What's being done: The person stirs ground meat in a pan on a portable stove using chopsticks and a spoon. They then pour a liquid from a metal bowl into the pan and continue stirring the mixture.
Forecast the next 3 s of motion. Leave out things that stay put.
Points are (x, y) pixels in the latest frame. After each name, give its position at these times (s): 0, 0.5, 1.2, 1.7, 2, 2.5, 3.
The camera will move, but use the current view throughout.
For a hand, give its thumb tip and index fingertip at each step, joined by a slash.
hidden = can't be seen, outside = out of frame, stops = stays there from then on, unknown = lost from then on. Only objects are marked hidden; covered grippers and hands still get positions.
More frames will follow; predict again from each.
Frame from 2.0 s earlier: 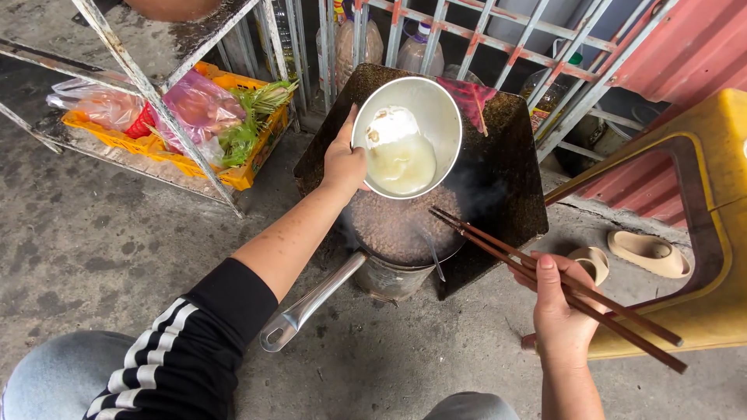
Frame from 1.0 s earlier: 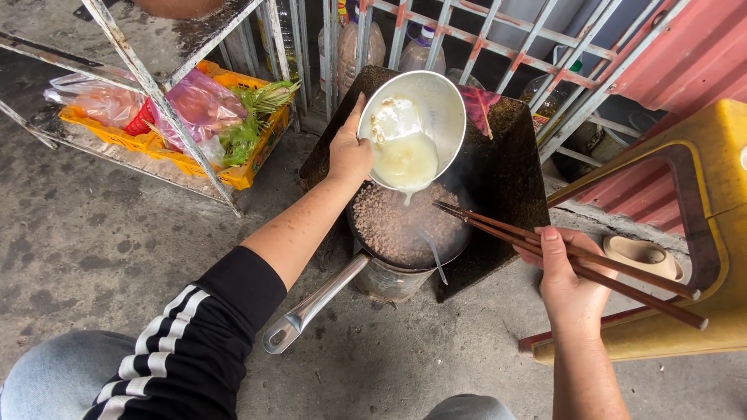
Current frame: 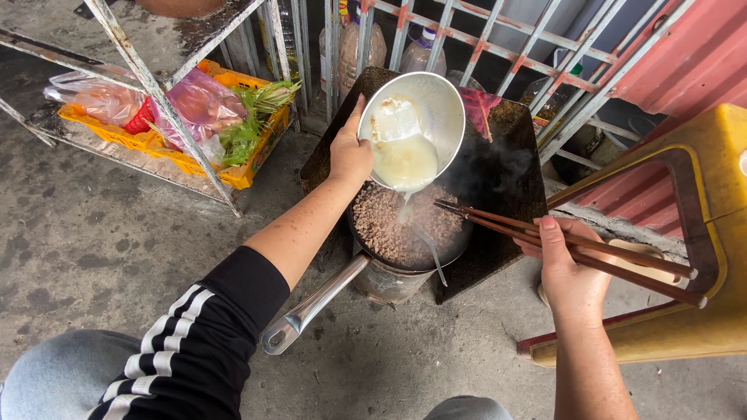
pair of long wooden chopsticks: (560, 245) (562, 244) (563, 240) (561, 214) (542, 214) (498, 216) (516, 181)
left hand: (360, 144)/(362, 96) (361, 145)/(363, 98) (361, 150)/(361, 103) (365, 153)/(358, 111) (373, 155)/(363, 112) (377, 155)/(363, 114) (369, 149)/(357, 113)
right hand: (547, 219)/(540, 226) (544, 218)/(537, 225) (544, 215)/(540, 221) (535, 188)/(531, 196) (509, 187)/(502, 196) (464, 195)/(465, 205) (484, 169)/(482, 181)

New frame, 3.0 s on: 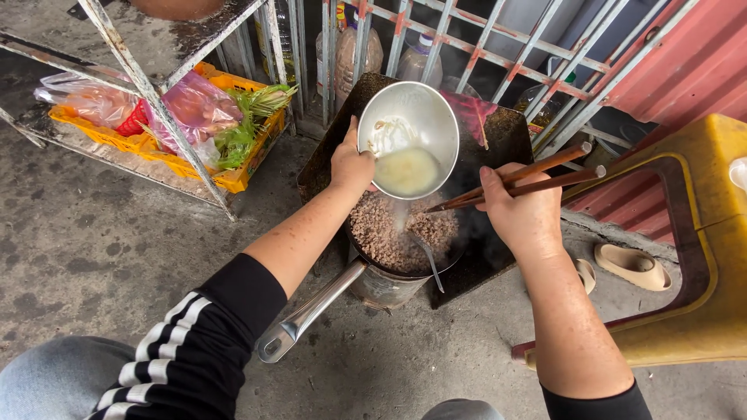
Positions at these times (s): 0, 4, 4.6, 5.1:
pair of long wooden chopsticks: (514, 186) (466, 245) (375, 207) (295, 217)
right hand: (482, 174)/(480, 186) (451, 220)/(453, 223) (416, 257)/(436, 228) (451, 268)/(455, 254)

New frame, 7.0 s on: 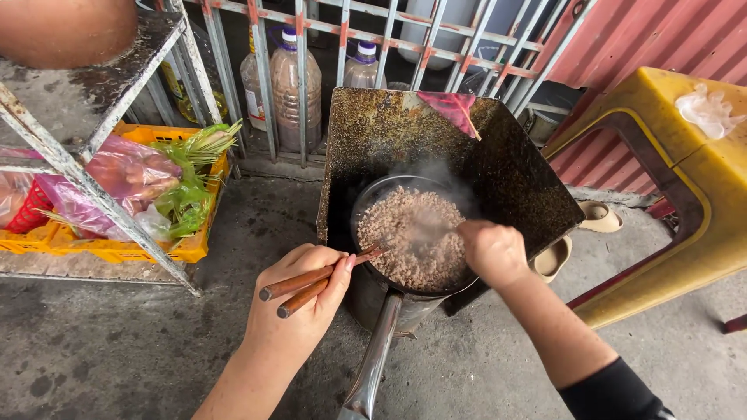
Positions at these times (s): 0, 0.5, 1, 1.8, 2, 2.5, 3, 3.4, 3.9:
pair of long wooden chopsticks: (324, 275) (320, 272) (318, 272) (318, 274) (321, 277) (310, 275) (320, 270) (355, 275) (354, 279)
metal spoon: (444, 231) (453, 213) (455, 211) hidden hidden hidden hidden (466, 253) hidden
left hand: (346, 259)/(343, 267) (344, 257)/(342, 262) (340, 260)/(336, 271) (339, 262)/(335, 268) (343, 263)/(340, 270) (333, 261)/(329, 270) (344, 253)/(340, 263) (374, 257)/(370, 271) (374, 255)/(370, 271)
right hand: (490, 234)/(467, 244) (478, 213)/(472, 208) (471, 213)/(470, 216) (470, 212)/(469, 217) (452, 199)/(443, 195) (492, 225)/(481, 224) (468, 210)/(464, 213) (483, 246)/(474, 251) (444, 217)/(438, 215)

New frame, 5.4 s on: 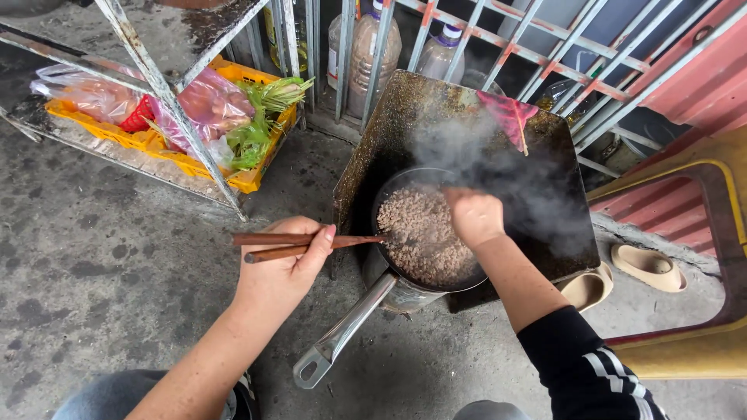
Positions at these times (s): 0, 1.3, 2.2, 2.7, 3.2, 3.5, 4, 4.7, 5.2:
pair of long wooden chopsticks: (310, 244) (319, 247) (328, 239) (325, 241) (323, 244) (324, 244) (319, 242) (338, 263) (331, 258)
metal spoon: (439, 243) hidden (476, 216) (458, 248) (437, 246) (449, 258) (434, 254) (442, 220) (435, 207)
left hand: (331, 227)/(327, 242) (339, 232)/(335, 246) (344, 226)/(339, 238) (345, 223)/(341, 244) (342, 225)/(336, 246) (340, 225)/(337, 246) (337, 224)/(333, 245) (354, 246)/(347, 264) (346, 245)/(335, 265)
right hand: (457, 204)/(452, 204) (504, 244)/(499, 246) (494, 225)/(492, 228) (474, 239)/(467, 238) (459, 254)/(455, 253) (482, 254)/(480, 257) (456, 255)/(453, 259) (469, 216)/(468, 224) (477, 221)/(458, 210)

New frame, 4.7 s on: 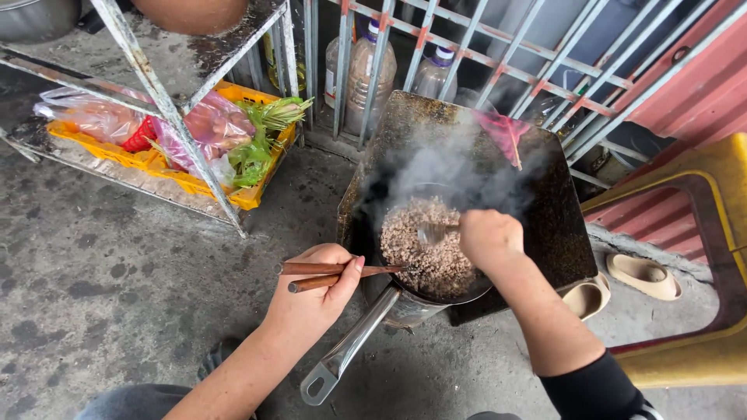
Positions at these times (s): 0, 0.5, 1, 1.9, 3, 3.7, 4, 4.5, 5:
pair of long wooden chopsticks: (343, 274) (336, 269) (335, 270) (335, 256) (345, 257) (341, 255) (341, 256) (340, 258) (334, 262)
metal spoon: (441, 231) (434, 219) hidden hidden (477, 232) (449, 241) (432, 268) (429, 251) (459, 257)
left hand: (359, 258)/(353, 275) (351, 257)/(340, 277) (351, 257)/(341, 275) (348, 242)/(341, 255) (353, 245)/(350, 256) (353, 238)/(348, 258) (350, 240)/(345, 258) (353, 240)/(348, 258) (346, 243)/(341, 263)
right hand: (467, 227)/(467, 235) (476, 232)/(456, 221) (485, 228)/(476, 222) (498, 238)/(496, 242) (497, 248)/(498, 251) (475, 260)/(473, 258) (457, 282)/(452, 280) (451, 268)/(450, 266) (479, 266)/(475, 268)

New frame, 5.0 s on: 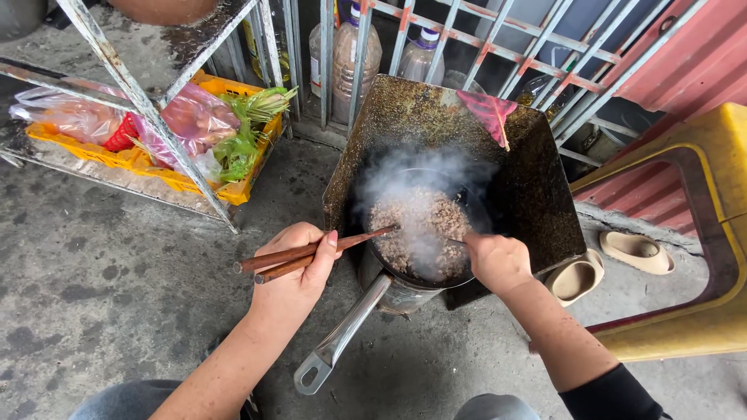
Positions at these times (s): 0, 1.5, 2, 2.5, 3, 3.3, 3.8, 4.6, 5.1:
pair of long wooden chopsticks: (320, 250) (331, 259) (332, 257) (330, 249) (332, 249) (329, 262) (327, 253) (325, 254) (322, 249)
metal spoon: (451, 240) (452, 194) (463, 204) (475, 244) (462, 210) (459, 215) (454, 224) (470, 247) (432, 247)
left hand: (331, 230)/(328, 250) (347, 243)/(338, 258) (346, 245)/(336, 259) (341, 235)/(334, 247) (345, 238)/(338, 249) (345, 245)/(335, 261) (339, 238)/(333, 254) (337, 237)/(332, 252) (334, 233)/(328, 250)
right hand: (471, 248)/(467, 251) (469, 204)/(462, 199) (481, 231)/(476, 222) (490, 253)/(492, 255) (479, 228)/(483, 225) (494, 267)/(496, 277) (482, 240)/(478, 239) (487, 248)/(481, 251) (448, 256)/(445, 256)

